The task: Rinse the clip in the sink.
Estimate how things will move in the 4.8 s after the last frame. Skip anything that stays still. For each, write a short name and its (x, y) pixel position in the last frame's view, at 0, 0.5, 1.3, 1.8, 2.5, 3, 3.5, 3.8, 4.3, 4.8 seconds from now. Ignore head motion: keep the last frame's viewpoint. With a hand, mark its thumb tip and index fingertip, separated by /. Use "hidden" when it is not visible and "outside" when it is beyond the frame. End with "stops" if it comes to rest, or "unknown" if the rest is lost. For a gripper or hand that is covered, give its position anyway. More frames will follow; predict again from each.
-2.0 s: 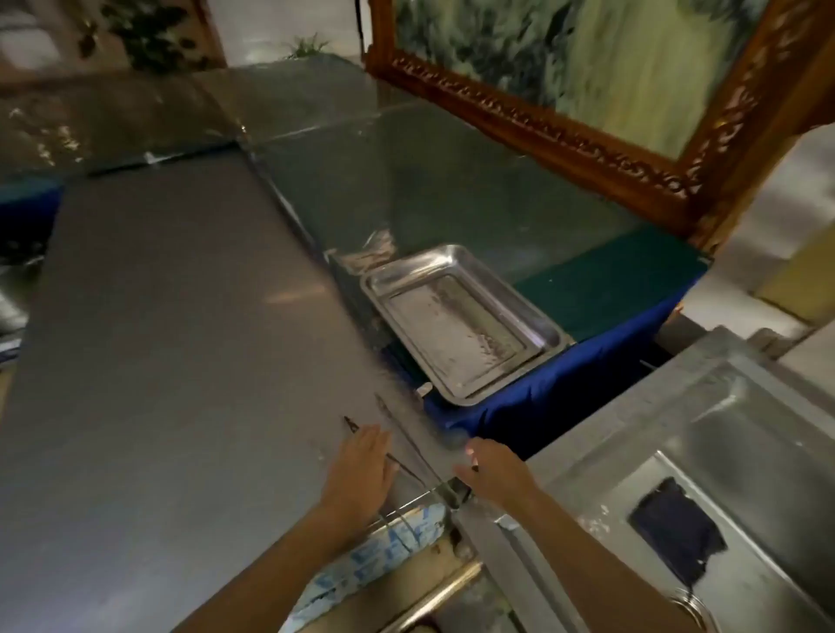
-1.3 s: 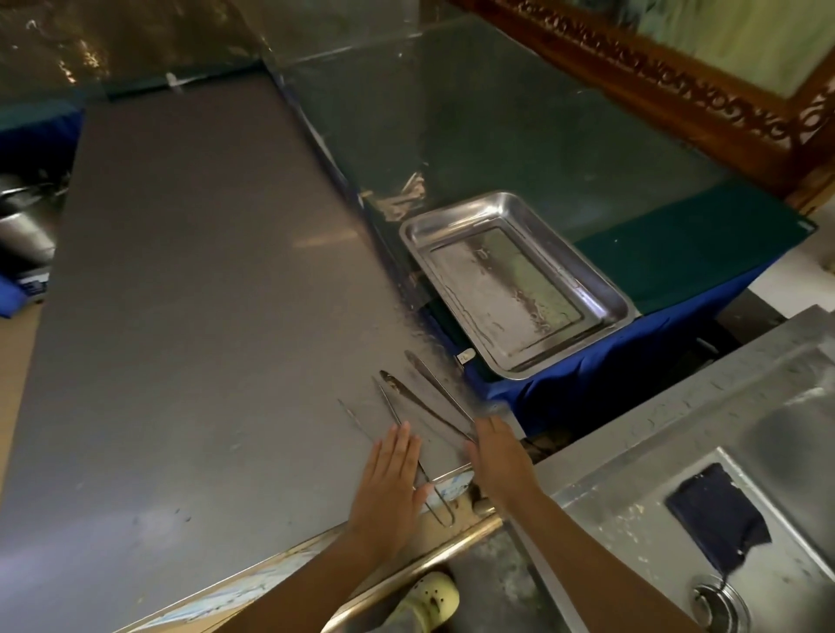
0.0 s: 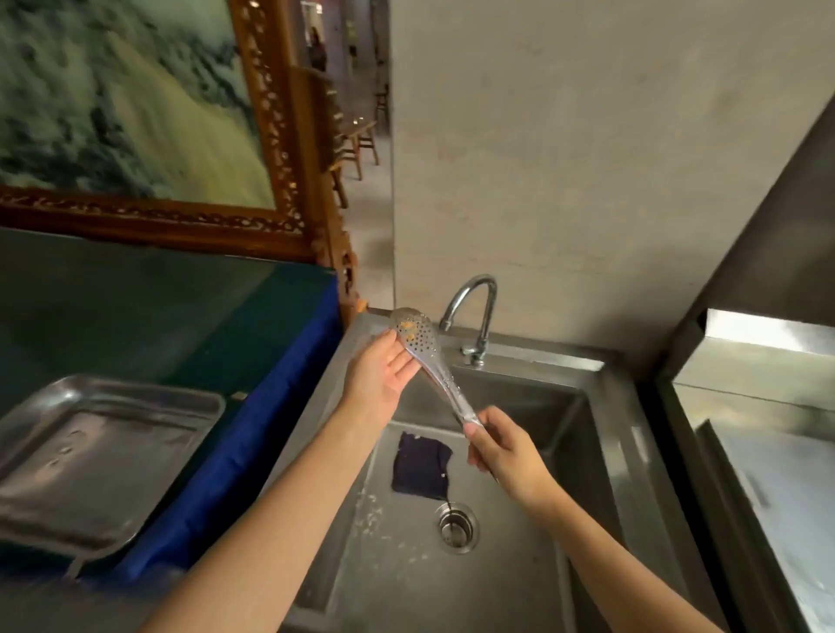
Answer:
perforated steel tongs: (441, 378) (442, 419) (437, 410) (438, 405) (444, 396) (449, 402) stops
left hand: (398, 333)/(410, 328) (436, 369)/(437, 373) (430, 368)/(431, 369) (431, 365)/(432, 365) (434, 360)/(435, 359) (444, 360)/(444, 369) (443, 362)/(445, 368) (441, 363)/(442, 357) (444, 354)/(447, 358) (447, 360)/(448, 364)
right hand: (465, 426)/(473, 442) (445, 450)/(449, 461) (463, 365)/(462, 346) (460, 353)/(465, 352) (450, 403)/(445, 409) (447, 427)/(447, 441) (449, 424)/(452, 440) (449, 423)/(451, 439) stops

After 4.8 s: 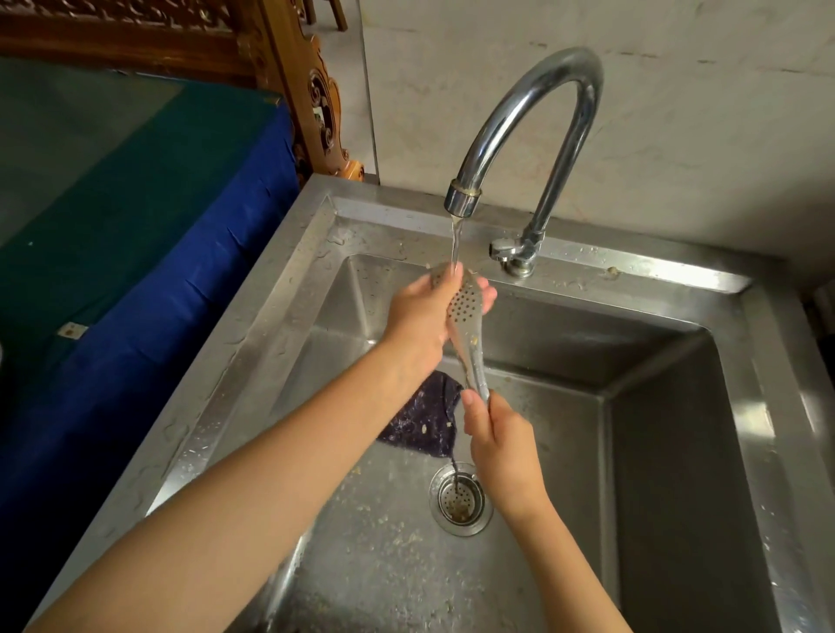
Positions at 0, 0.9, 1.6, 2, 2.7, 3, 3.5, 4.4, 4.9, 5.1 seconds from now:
perforated steel tongs: (472, 365) (473, 349) (468, 309) (462, 341) (455, 361) (461, 342) (474, 360) (477, 338) (476, 333) (482, 332)
left hand: (468, 274)/(469, 280) (475, 293)/(481, 292) (463, 239)/(471, 245) (470, 263)/(466, 262) (395, 246)/(414, 274) (425, 234)/(442, 232) (466, 260)/(463, 280) (466, 258)/(465, 262) (462, 242)/(471, 247) (481, 272)/(481, 277)
right hand: (466, 389)/(469, 425) (468, 375)/(467, 415) (462, 332)/(459, 371) (447, 375)/(462, 410) (484, 340)/(449, 358) (474, 350)/(467, 384) (486, 368)/(485, 384) (485, 340)/(483, 372) (484, 339)/(480, 373) (487, 339)/(487, 369)

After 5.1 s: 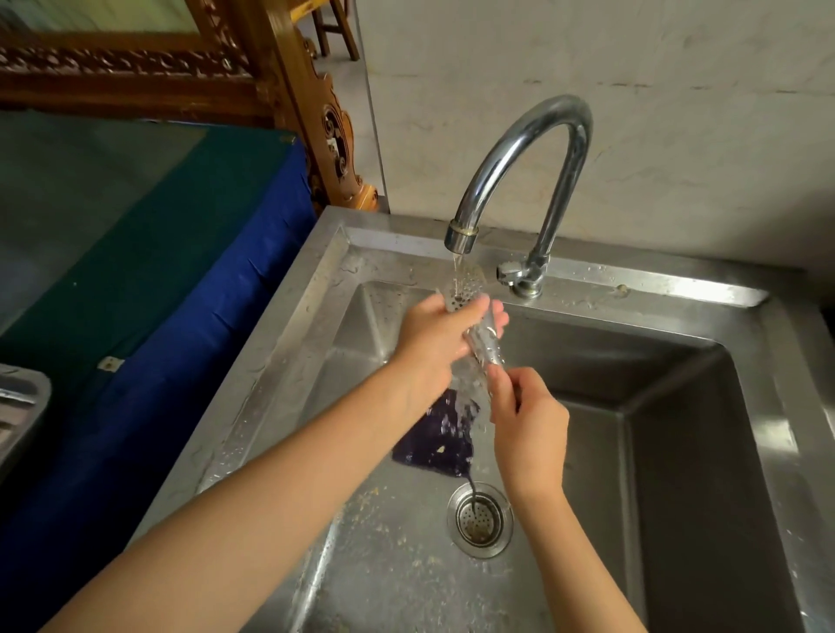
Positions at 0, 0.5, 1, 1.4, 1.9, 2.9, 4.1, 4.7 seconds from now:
perforated steel tongs: (488, 358) (465, 372) (472, 367) (469, 368) (468, 366) (460, 372) (466, 381) (447, 380)
left hand: (484, 299)/(486, 304) (419, 254)/(442, 295) (402, 253)/(403, 240) (480, 292)/(487, 302) (474, 264)/(496, 270) (461, 259)/(488, 231) (458, 246)/(460, 242) (450, 241)/(464, 254)
right hand: (493, 364)/(494, 393) (449, 402)/(457, 394) (464, 381)/(458, 348) (465, 382)/(447, 401) (479, 357)/(468, 420) (461, 257)/(452, 268) (471, 260)/(473, 250) (470, 239)/(457, 268)

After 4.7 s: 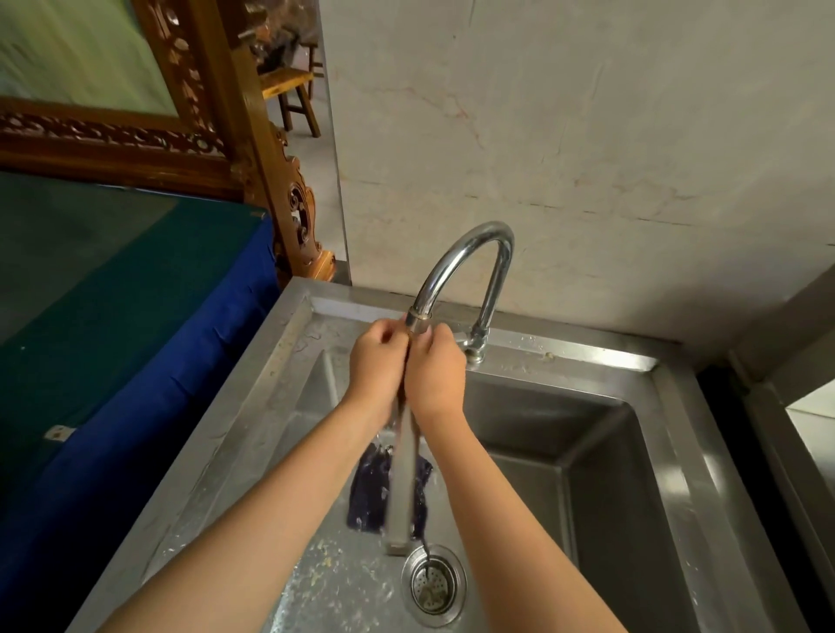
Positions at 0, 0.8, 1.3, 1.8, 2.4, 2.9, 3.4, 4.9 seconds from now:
perforated steel tongs: (406, 441) (444, 456) (403, 436) (387, 431) (419, 447) (408, 441) (411, 459) (401, 521)
left hand: (409, 321)/(420, 332) (407, 335)/(429, 345) (418, 314)/(431, 334) (391, 296)/(407, 330) (407, 341)/(400, 318) (398, 342)/(410, 366) (406, 424)/(405, 423) (338, 494)/(338, 480)
right hand: (424, 320)/(414, 343) (425, 324)/(423, 357) (428, 304)/(417, 331) (405, 337)/(404, 360) (410, 418)/(414, 419) (414, 357)/(408, 392) (407, 471)/(412, 474) (359, 507)/(371, 464)

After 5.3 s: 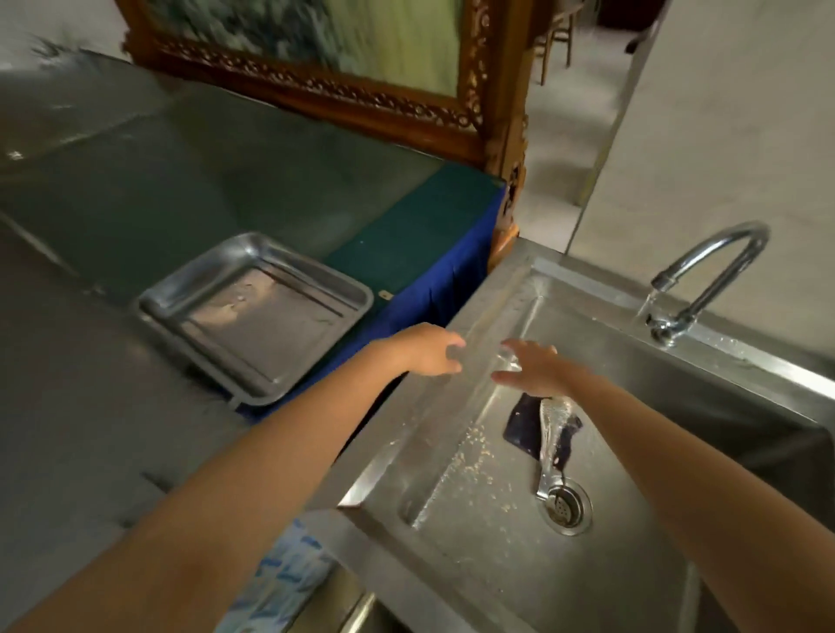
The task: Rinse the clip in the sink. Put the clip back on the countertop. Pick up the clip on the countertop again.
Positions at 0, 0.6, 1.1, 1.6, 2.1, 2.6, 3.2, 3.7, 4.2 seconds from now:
perforated steel tongs: hidden (188, 544) (175, 540) (200, 450) (389, 360) (594, 353) (637, 386) (618, 382) (623, 386)
left hand: (461, 365)/(464, 339) (171, 527)/(183, 483) (157, 558)/(175, 538) (153, 437)/(164, 419) (346, 294)/(363, 292) (566, 264)/(565, 264) (637, 326)/(633, 324) (617, 326)/(623, 334) (623, 334)/(628, 342)
right hand: (489, 375)/(503, 341) (240, 489)/(263, 475) (215, 560)/(235, 542) (235, 497)/(252, 498) (417, 421)/(418, 433) (605, 396)/(596, 416) (642, 368)/(634, 381) (616, 366)/(610, 381) (626, 370)/(622, 387)

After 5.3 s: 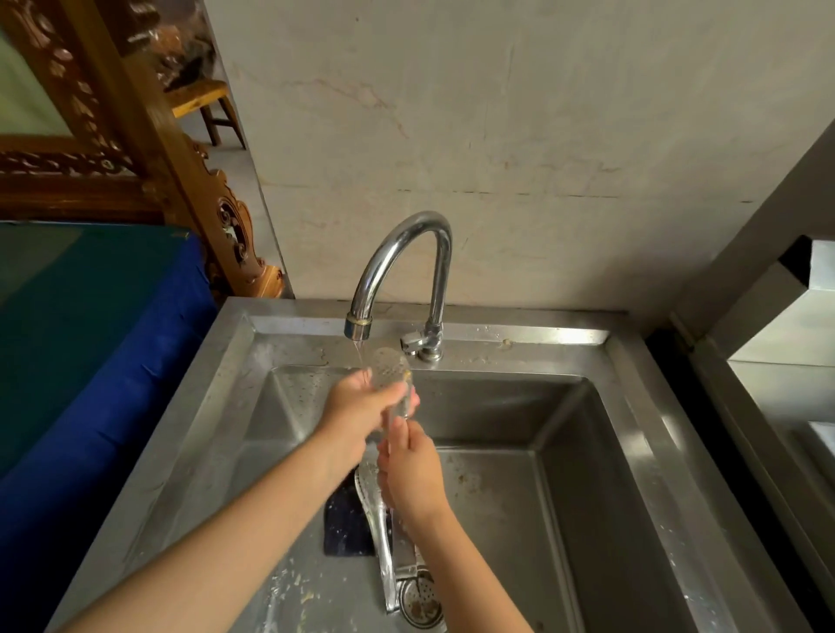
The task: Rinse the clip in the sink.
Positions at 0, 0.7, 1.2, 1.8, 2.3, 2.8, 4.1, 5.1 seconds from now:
perforated steel tongs: (398, 437) (387, 472) (337, 492) (369, 461) (355, 421) (336, 457) (380, 483) (346, 466)
left hand: (405, 390)/(402, 378) (369, 371)/(382, 390) (354, 363)/(371, 384) (355, 346)/(371, 369) (364, 445)/(360, 465) (325, 472)/(308, 529) (376, 344)/(394, 376) (355, 332)/(369, 363)
right hand: (393, 417)/(377, 442) (385, 429)/(372, 463) (373, 372)/(372, 397) (371, 346)/(369, 388) (362, 349)/(365, 384) (381, 358)/(385, 368) (390, 336)/(378, 373) (364, 348)/(357, 390)

